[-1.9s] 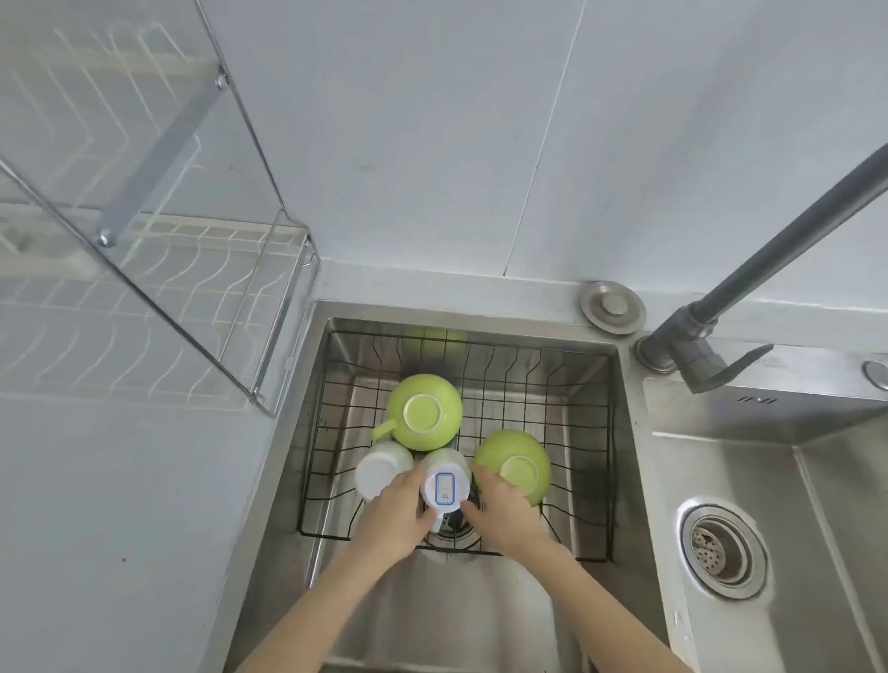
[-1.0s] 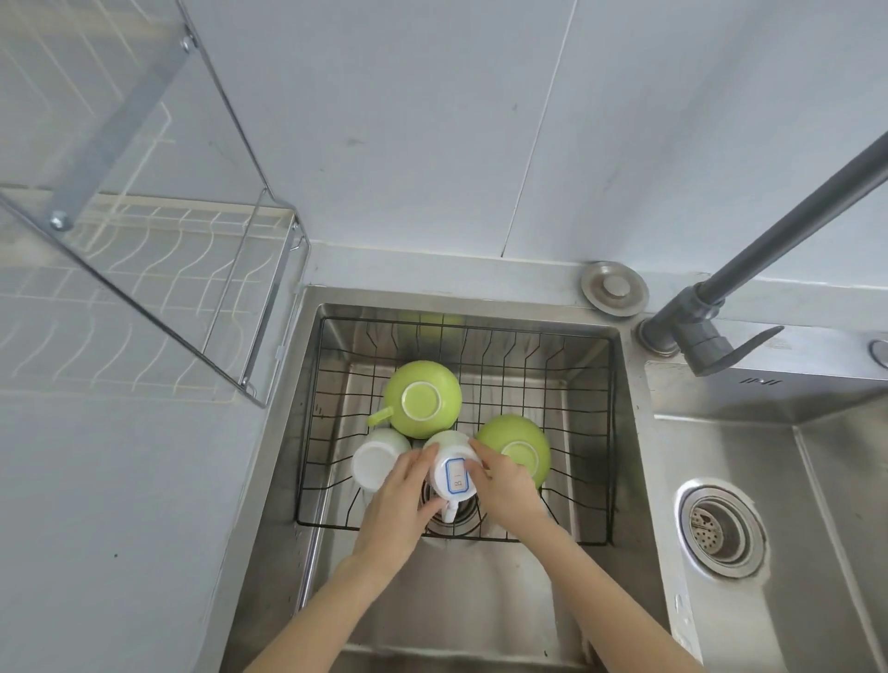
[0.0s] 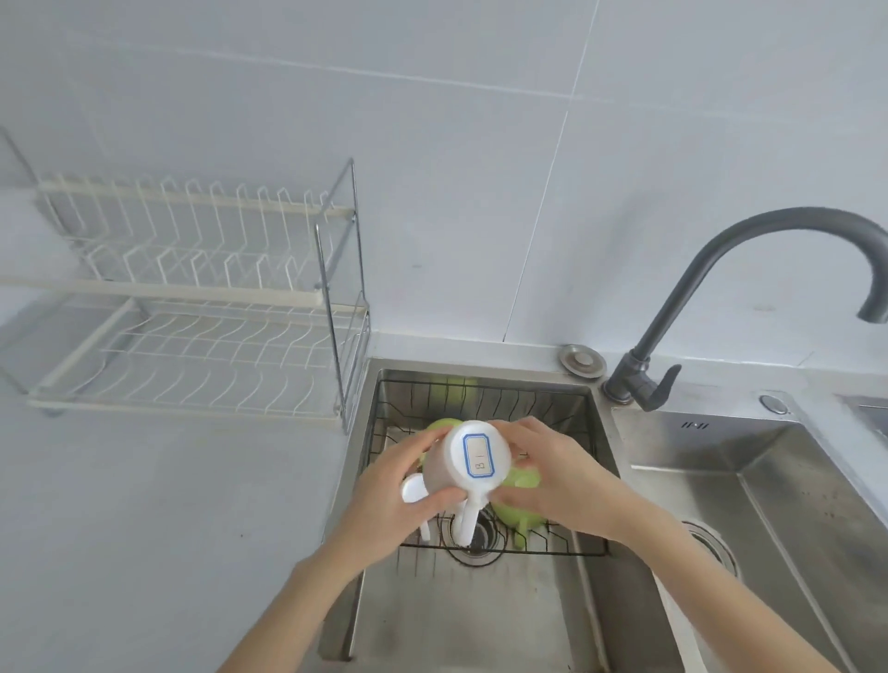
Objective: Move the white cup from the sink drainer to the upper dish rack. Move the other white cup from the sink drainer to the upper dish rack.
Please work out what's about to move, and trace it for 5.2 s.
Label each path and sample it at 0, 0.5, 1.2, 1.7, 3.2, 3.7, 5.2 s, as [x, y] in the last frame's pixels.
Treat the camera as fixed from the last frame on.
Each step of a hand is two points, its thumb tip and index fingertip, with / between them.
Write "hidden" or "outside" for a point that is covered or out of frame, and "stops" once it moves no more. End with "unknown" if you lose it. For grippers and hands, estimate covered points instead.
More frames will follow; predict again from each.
white mug with blue label: [468, 462] [316, 381] [212, 172] [263, 216] [279, 247] stops
left hand: [465, 495]/[461, 427] [299, 422]/[297, 342] [192, 175]/[195, 126] [246, 210]/[254, 182] [259, 240]/[270, 213] [240, 168]/[240, 107] [417, 465]/[415, 418]
right hand: [478, 491]/[460, 420] [331, 415]/[339, 315] [210, 186]/[213, 89] [257, 217]/[265, 171] [275, 243]/[284, 209] [300, 188]/[296, 121] [461, 464]/[458, 415]

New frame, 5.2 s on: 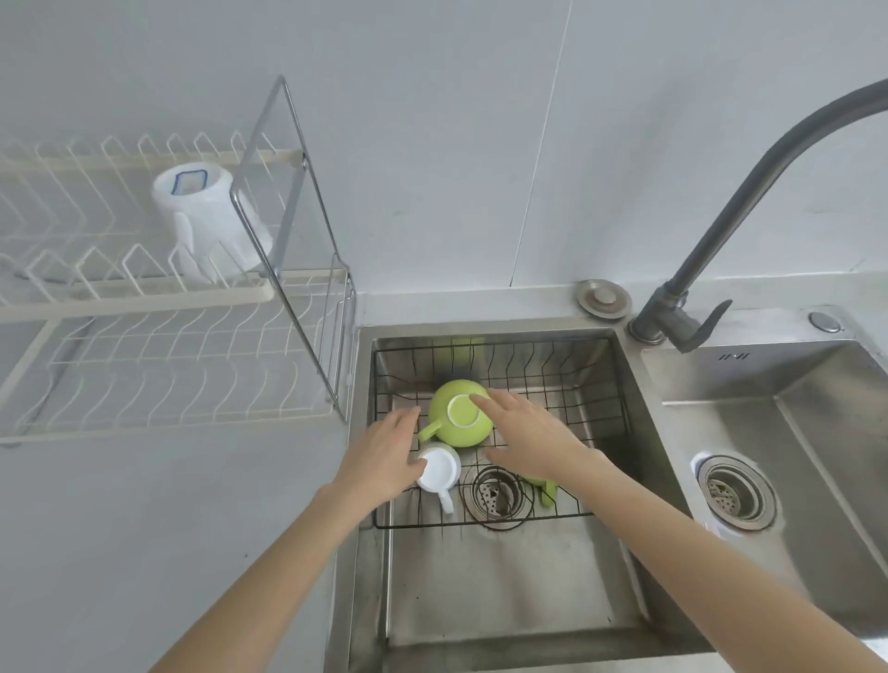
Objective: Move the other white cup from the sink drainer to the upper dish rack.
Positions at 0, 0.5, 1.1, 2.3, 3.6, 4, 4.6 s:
plain white mug: [437, 468] [437, 467] [438, 470] [424, 438] outside [57, 209] [60, 226]
left hand: [430, 455]/[421, 399] [440, 496]/[429, 453] [430, 490]/[422, 449] [431, 496]/[397, 422] outside [13, 212]/[26, 166] [21, 229]/[32, 173]
right hand: [480, 448]/[469, 389] [445, 478]/[446, 444] [452, 456]/[448, 445] [445, 484]/[429, 400] outside [31, 205]/[46, 141] [41, 228]/[65, 172]

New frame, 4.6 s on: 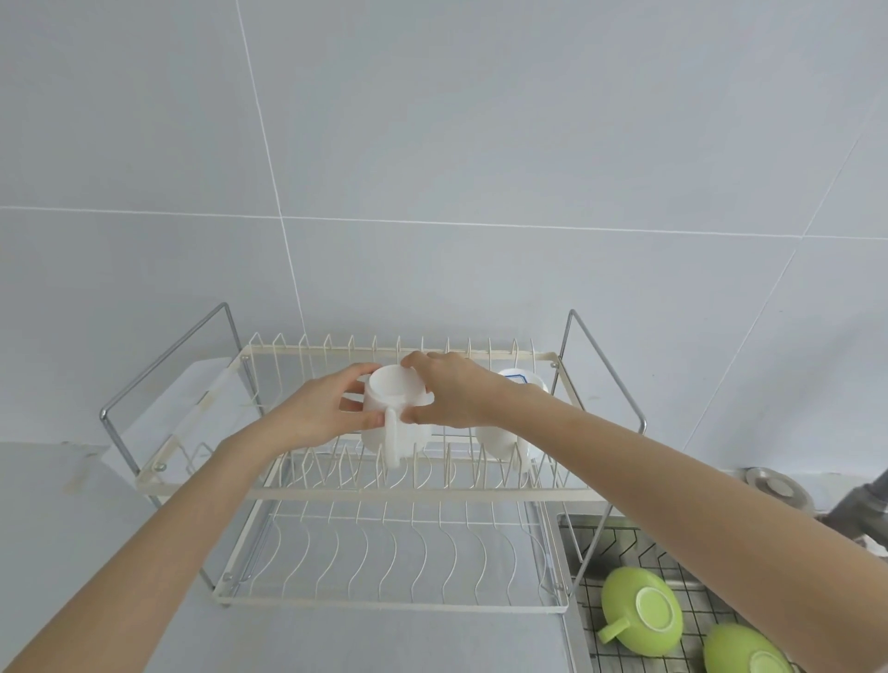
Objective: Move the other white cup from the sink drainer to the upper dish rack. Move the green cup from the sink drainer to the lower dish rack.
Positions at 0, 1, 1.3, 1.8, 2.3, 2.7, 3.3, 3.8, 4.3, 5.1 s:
round green cup: [745, 652] [745, 652] [745, 652] [745, 652] [745, 652] [745, 652] [751, 668] [758, 668] outside outside
left hand: [392, 416]/[393, 370] [515, 370]/[493, 295] [699, 392]/[663, 311] [833, 527]/[787, 440] [837, 589]/[775, 514] [801, 640]/[741, 585] outside/[716, 644] [764, 672]/[719, 639] outside/[758, 637] outside/[650, 672]
right hand: [402, 415]/[407, 368] [581, 409]/[559, 330] [761, 438]/[731, 347] outside/[865, 456] [870, 601]/[837, 527] [808, 634]/[792, 587] [772, 664]/[758, 624] [778, 651]/[759, 617] [831, 656]/[801, 614] outside

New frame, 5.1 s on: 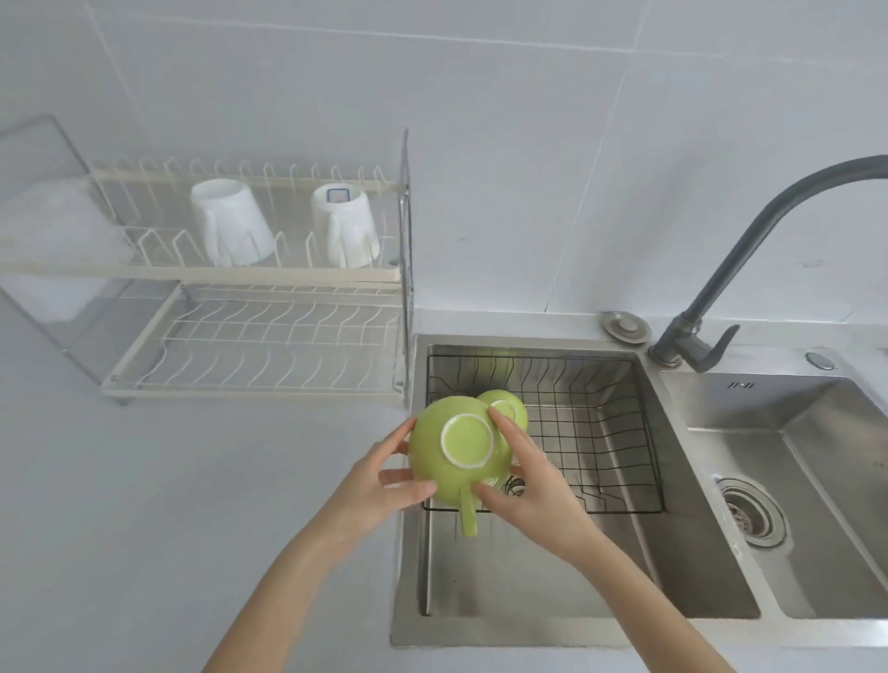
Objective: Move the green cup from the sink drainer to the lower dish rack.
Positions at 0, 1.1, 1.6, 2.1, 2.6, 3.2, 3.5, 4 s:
round green cup: [461, 450] [333, 352] [353, 343] [359, 348] stops
left hand: [438, 480]/[422, 411] [312, 373]/[306, 322] [334, 351]/[332, 314] [352, 370]/[334, 333] [349, 370]/[327, 330] [328, 383]/[322, 336] [351, 427]/[348, 379] [463, 449]/[453, 400]
right hand: [468, 487]/[481, 401] [328, 355]/[358, 309] [356, 326]/[370, 319] [359, 330]/[382, 312] [357, 332]/[380, 314] [347, 392]/[365, 343] [391, 434]/[407, 377] [487, 457]/[496, 401]

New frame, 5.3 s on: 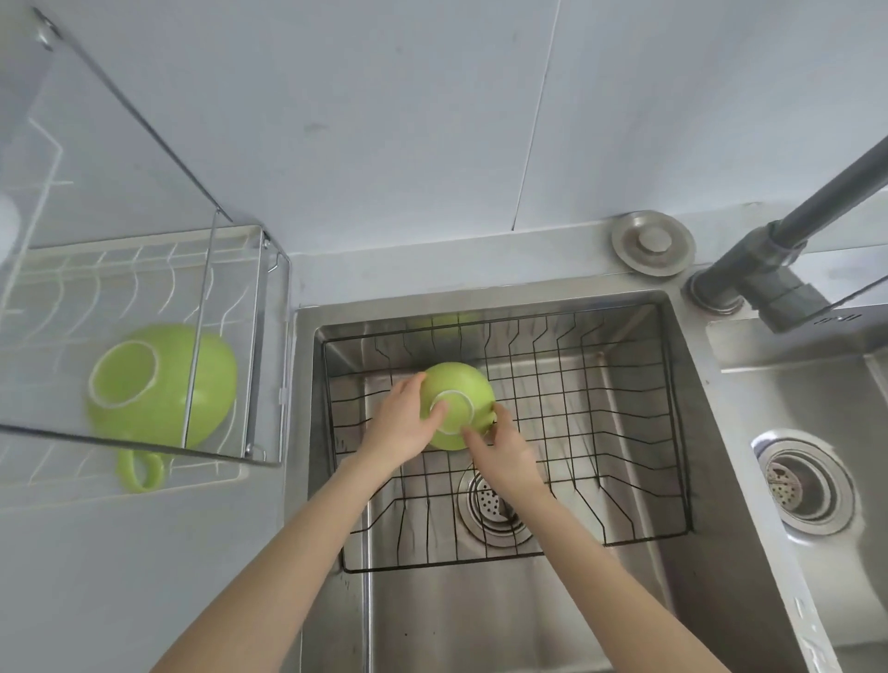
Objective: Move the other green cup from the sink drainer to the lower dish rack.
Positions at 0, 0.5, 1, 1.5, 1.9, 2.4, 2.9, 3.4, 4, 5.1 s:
round green cup: [162, 390] [162, 390] [162, 390] [162, 390] [162, 390] [162, 390] [162, 390] [162, 390] [162, 390] [135, 399]
round green cup: [457, 405] [452, 409] [469, 453] [438, 565] [272, 647] [6, 655] outside outside outside [27, 411]
left hand: [446, 400]/[423, 370] [443, 400]/[424, 371] [448, 465]/[430, 413] [418, 636]/[377, 518] outside/[199, 590] outside outside outside outside [20, 437]/outside
right hand: [464, 424]/[490, 401] [469, 415]/[490, 403] [500, 440]/[510, 416] [450, 565]/[491, 478] outside/[324, 549] outside/[26, 547] outside outside outside/[18, 342] [96, 439]/[138, 329]

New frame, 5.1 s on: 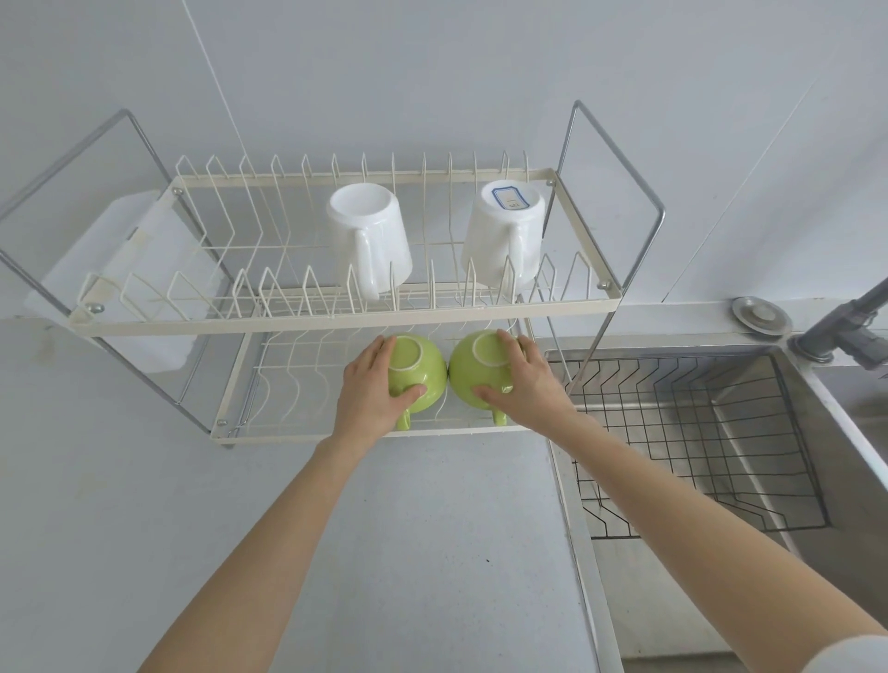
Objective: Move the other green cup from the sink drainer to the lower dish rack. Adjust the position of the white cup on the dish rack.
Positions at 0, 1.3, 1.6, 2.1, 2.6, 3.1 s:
plain white mug: [369, 237] [369, 237] [369, 237] [369, 237] [408, 241] [439, 243]
left hand: [423, 383]/[390, 332] [436, 411]/[400, 342] [423, 286]/[392, 204] [401, 205]/[374, 142] [423, 228]/[412, 174] [458, 230]/[447, 176]
right hand: [475, 386]/[499, 325] [514, 432]/[508, 339] [534, 318]/[521, 219] [504, 219]/[497, 148] [494, 239]/[497, 175] [498, 246]/[502, 178]

